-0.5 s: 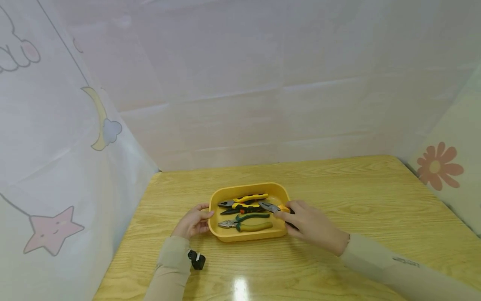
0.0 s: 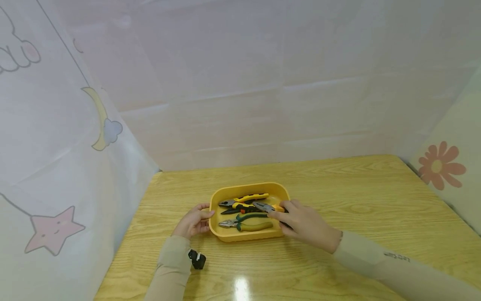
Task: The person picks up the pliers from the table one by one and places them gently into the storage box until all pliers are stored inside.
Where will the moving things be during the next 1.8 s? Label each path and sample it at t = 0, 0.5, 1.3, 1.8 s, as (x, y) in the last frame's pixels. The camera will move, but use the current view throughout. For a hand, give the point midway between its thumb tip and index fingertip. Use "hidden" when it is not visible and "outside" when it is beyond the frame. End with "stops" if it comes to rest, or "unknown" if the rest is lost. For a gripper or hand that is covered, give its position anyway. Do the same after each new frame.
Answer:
orange-handled pliers: (270, 207) (263, 212) (252, 216) (247, 214)
right hand: (279, 220) (271, 222) (261, 227) (256, 222)

